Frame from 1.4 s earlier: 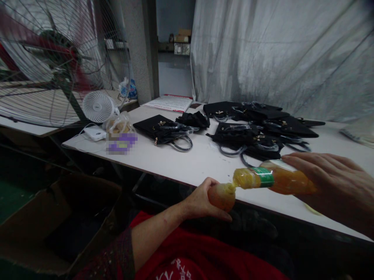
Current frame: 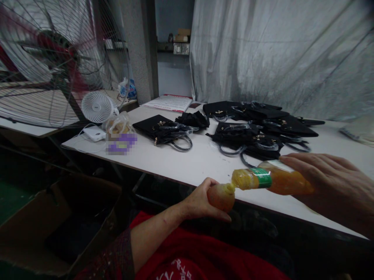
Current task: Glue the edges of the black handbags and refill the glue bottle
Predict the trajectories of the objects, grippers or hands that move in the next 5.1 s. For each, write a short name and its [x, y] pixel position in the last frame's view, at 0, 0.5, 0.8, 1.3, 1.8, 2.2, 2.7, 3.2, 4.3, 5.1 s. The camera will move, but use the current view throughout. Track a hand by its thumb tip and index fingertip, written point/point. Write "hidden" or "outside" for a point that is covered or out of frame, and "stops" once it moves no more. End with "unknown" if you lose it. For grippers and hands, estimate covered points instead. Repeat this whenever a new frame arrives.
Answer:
large glue bottle with green and white label: [275, 178] [275, 178] [274, 179] [274, 178] [271, 180] [272, 182] [271, 184] [270, 187] [267, 186] [264, 187]
right hand: [289, 180]/[281, 162] [288, 179]/[281, 162] [288, 180]/[280, 162] [286, 179]/[279, 162] [283, 183]/[278, 164] [280, 185]/[277, 167] [279, 190]/[276, 169] [278, 191]/[276, 169] [273, 192]/[272, 172] [270, 195]/[268, 173]

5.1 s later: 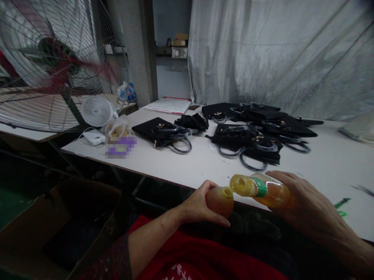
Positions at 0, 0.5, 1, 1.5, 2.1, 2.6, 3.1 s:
large glue bottle with green and white label: [264, 189] [265, 190] [266, 189] [266, 190] [268, 193] [269, 194] [271, 195]
right hand: [270, 197]/[267, 175] [271, 198]/[269, 175] [269, 198]/[270, 176] [270, 199]/[270, 176] [272, 200]/[271, 178] [273, 202]/[273, 179] [276, 203]/[276, 181]

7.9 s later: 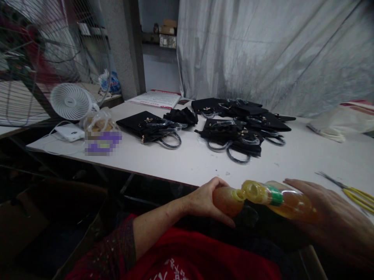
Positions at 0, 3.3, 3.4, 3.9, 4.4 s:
small round amber squeeze bottle: [228, 201] [220, 198] [220, 198] [228, 195] [224, 198]
large glue bottle with green and white label: hidden [275, 205] [275, 205] [263, 203] [294, 201]
left hand: [235, 233]/[229, 191] [228, 227]/[222, 192] [229, 226]/[223, 192] [238, 232]/[232, 187] [230, 234]/[227, 190]

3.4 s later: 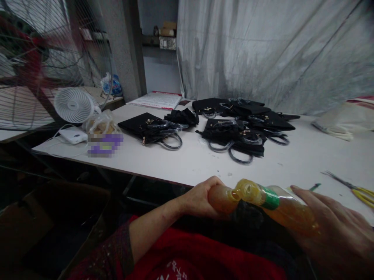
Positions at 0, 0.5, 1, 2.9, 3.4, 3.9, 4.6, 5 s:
small round amber squeeze bottle: [223, 199] [230, 196] [226, 199] [228, 194] [228, 197] [230, 200] [209, 188] [207, 189]
large glue bottle with green and white label: [280, 207] [267, 204] [301, 202] hidden hidden [303, 196] outside [307, 165]
left hand: [232, 229]/[225, 193] [241, 235]/[234, 189] [233, 237]/[229, 191] [234, 225]/[234, 187] [232, 231]/[235, 191] [233, 235]/[236, 191] [216, 209]/[212, 183] [215, 209]/[210, 184]
right hand: [295, 216]/[294, 187] [254, 222]/[258, 196] [276, 210]/[283, 187] unknown

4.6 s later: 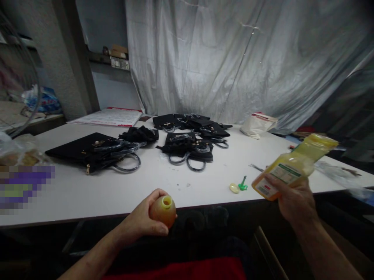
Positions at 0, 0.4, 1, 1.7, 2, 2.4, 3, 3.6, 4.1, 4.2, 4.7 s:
small round amber squeeze bottle: [163, 212] [160, 213] [159, 214] [165, 213] [171, 215] [177, 211] [181, 216] [185, 221] stops
large glue bottle with green and white label: [290, 169] [236, 165] [226, 162] stops
green nozzle cap: [243, 185] [243, 185] [243, 185] [243, 185] [244, 185] [252, 183] [276, 178] [204, 206] [189, 208] stops
left hand: [168, 235]/[168, 203] [166, 236]/[166, 205] [165, 237]/[167, 205] [171, 237]/[171, 203] [176, 240]/[177, 204] [183, 226]/[185, 202] unknown
right hand: [264, 173]/[278, 164] [227, 166]/[235, 163] [223, 160]/[226, 158] [254, 181]/[258, 180] [242, 185]/[243, 182] unknown

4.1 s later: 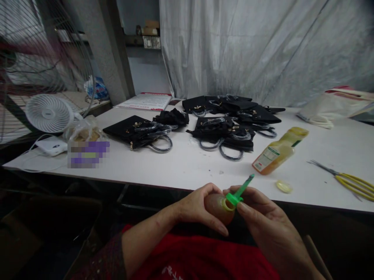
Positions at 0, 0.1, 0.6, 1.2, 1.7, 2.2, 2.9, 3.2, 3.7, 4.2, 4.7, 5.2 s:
small round amber squeeze bottle: [219, 208] [219, 208] [218, 207] [219, 207] [220, 206] [218, 197] [214, 197] [211, 196] [215, 207] [212, 201] stops
green nozzle cap: [237, 196] [236, 196] [234, 198] [235, 202] [236, 200] [238, 185] [230, 186] [227, 184] [228, 195] [224, 186] stops
left hand: [225, 242]/[222, 199] [225, 242]/[222, 200] [227, 239]/[221, 201] [227, 238]/[222, 200] [231, 236]/[225, 199] [208, 179]/[222, 183] [202, 174]/[219, 186] [202, 172]/[220, 186] [210, 177]/[231, 203] [206, 174]/[227, 196] [208, 172]/[229, 197] [205, 174]/[227, 195]
right hand: [238, 202]/[232, 190] [237, 203]/[232, 191] [233, 209]/[230, 195] [234, 208]/[229, 198] [233, 207]/[224, 189] [232, 192]/[229, 182] [224, 191]/[221, 185] [234, 193]/[227, 167] [233, 200]/[215, 189] [226, 192]/[218, 185] [230, 190]/[212, 179] [224, 188]/[217, 183]

